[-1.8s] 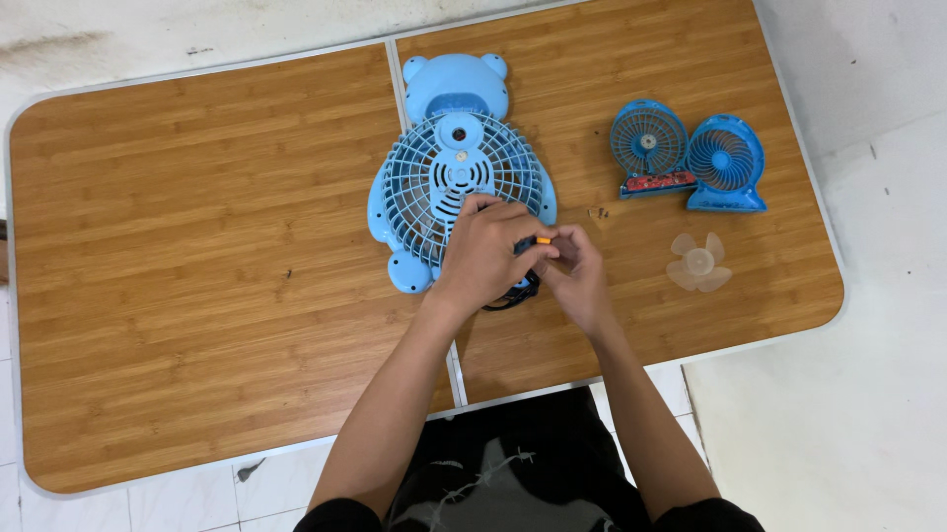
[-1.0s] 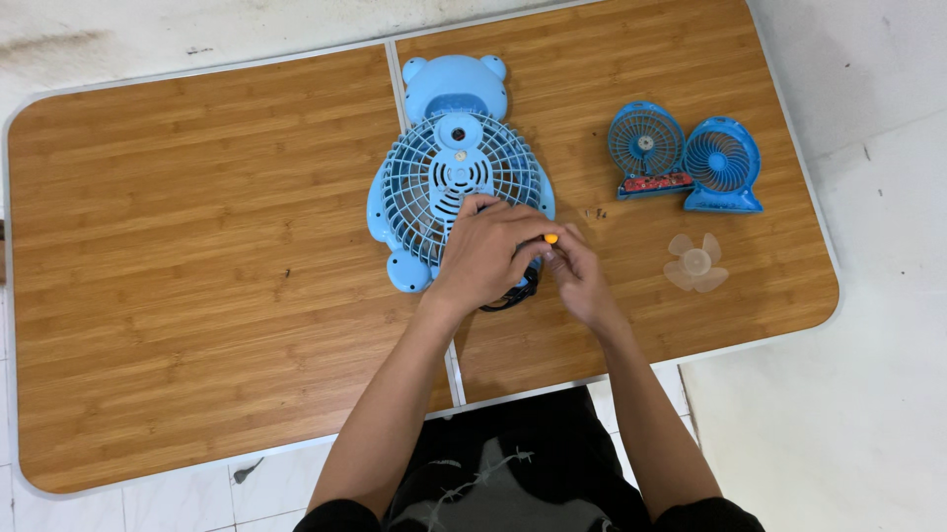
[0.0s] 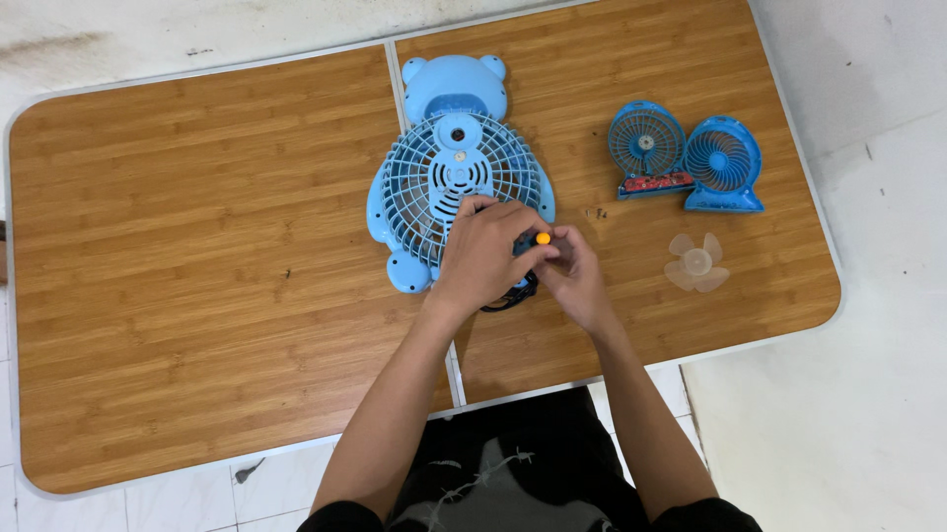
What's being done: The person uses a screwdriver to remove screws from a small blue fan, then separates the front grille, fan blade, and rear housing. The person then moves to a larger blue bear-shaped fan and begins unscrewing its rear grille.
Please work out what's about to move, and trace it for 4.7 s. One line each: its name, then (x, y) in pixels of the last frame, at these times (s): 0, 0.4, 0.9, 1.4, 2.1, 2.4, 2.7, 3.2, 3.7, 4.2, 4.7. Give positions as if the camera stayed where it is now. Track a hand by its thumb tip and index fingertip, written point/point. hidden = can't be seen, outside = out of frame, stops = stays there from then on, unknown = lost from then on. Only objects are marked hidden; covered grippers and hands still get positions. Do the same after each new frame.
black and orange screwdriver: (542, 241) (542, 241) (538, 245) (545, 240) (543, 243) (545, 242) (544, 235) (535, 231) (491, 199) (307, 240) (242, 283)
small dark screw: hidden hidden hidden hidden hidden hidden hidden hidden (546, 225) (394, 235) (286, 283)
left hand: (554, 252)/(543, 237) (547, 256)/(555, 229) (555, 257)/(528, 238) (548, 254)/(556, 226) (549, 261)/(548, 226) (539, 252)/(551, 232) (539, 251)/(545, 228) (535, 241)/(538, 216) (474, 199)/(468, 174) (279, 234)/(284, 220) (241, 286)/(231, 274)
right hand: (534, 259)/(539, 238) (539, 255)/(534, 236) (531, 262)/(537, 238) (542, 251)/(532, 238) (540, 258)/(535, 240) (544, 253)/(534, 239) (555, 250)/(549, 235) (537, 260)/(542, 240) (548, 236)/(550, 225) (403, 242)/(399, 234) (292, 284)/(284, 270)

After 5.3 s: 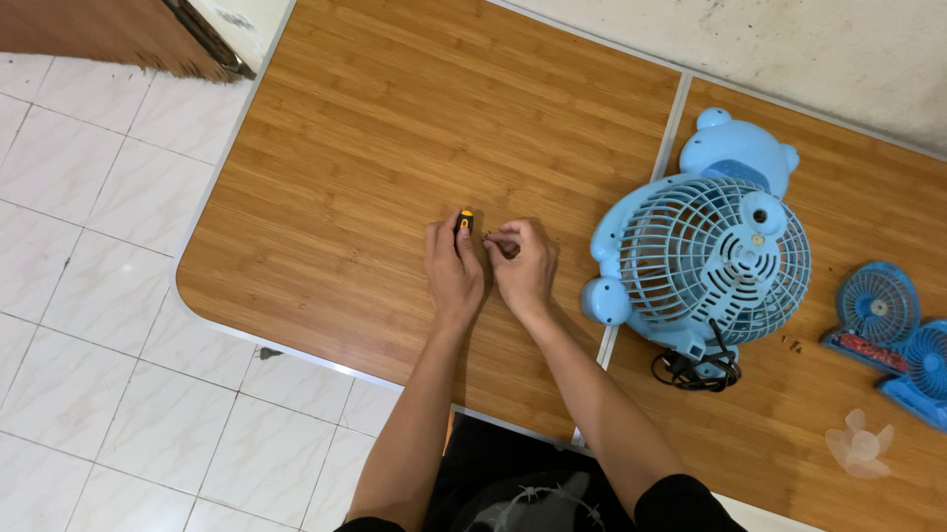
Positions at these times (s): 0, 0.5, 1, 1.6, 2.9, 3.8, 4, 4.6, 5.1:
black and orange screwdriver: (465, 226) (462, 234) (593, 262) (663, 291) (590, 217) (640, 264) (630, 244) (607, 232) (712, 242)
large blue bear-shaped fan: (710, 248) (710, 248) (710, 248) (708, 223) (697, 209) (685, 210) (686, 207) (679, 220) (667, 214)
left hand: (462, 229)/(458, 210) (471, 231)/(457, 212) (621, 270)/(606, 248) (698, 331)/(687, 266) (612, 219)/(601, 200) (653, 279)/(662, 246) (636, 262)/(652, 227) (611, 249)/(628, 208) (712, 254)/(731, 221)
right hand: (489, 240)/(504, 228) (501, 249)/(510, 240) (672, 257)/(676, 245) (785, 264)/(803, 248) (683, 283)/(744, 246) (783, 283)/(771, 245) (778, 292)/(760, 256) (735, 337)/(761, 287) (730, 330)/(754, 285)

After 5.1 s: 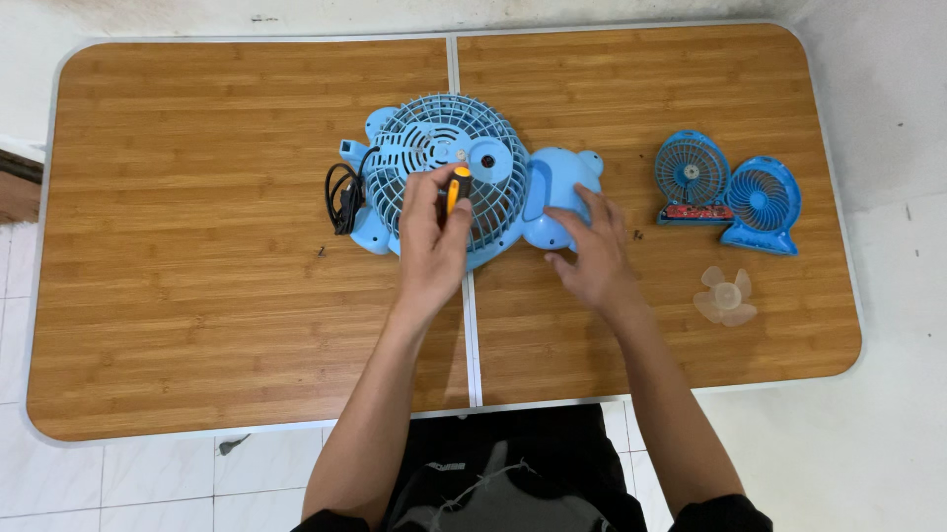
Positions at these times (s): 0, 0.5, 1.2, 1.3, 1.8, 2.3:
black and orange screwdriver: (456, 194) (412, 228) (423, 244) (425, 244) (419, 241) (427, 249)
left hand: (462, 204)/(461, 170) (425, 237)/(416, 206) (432, 254)/(428, 226) (434, 254)/(425, 228) (427, 253)/(413, 231) (431, 264)/(422, 237)
right hand: (550, 259)/(547, 213) (525, 241)/(526, 220) (473, 223)/(472, 211) (446, 230)/(446, 214) (410, 256)/(424, 230) (438, 246)/(415, 242)

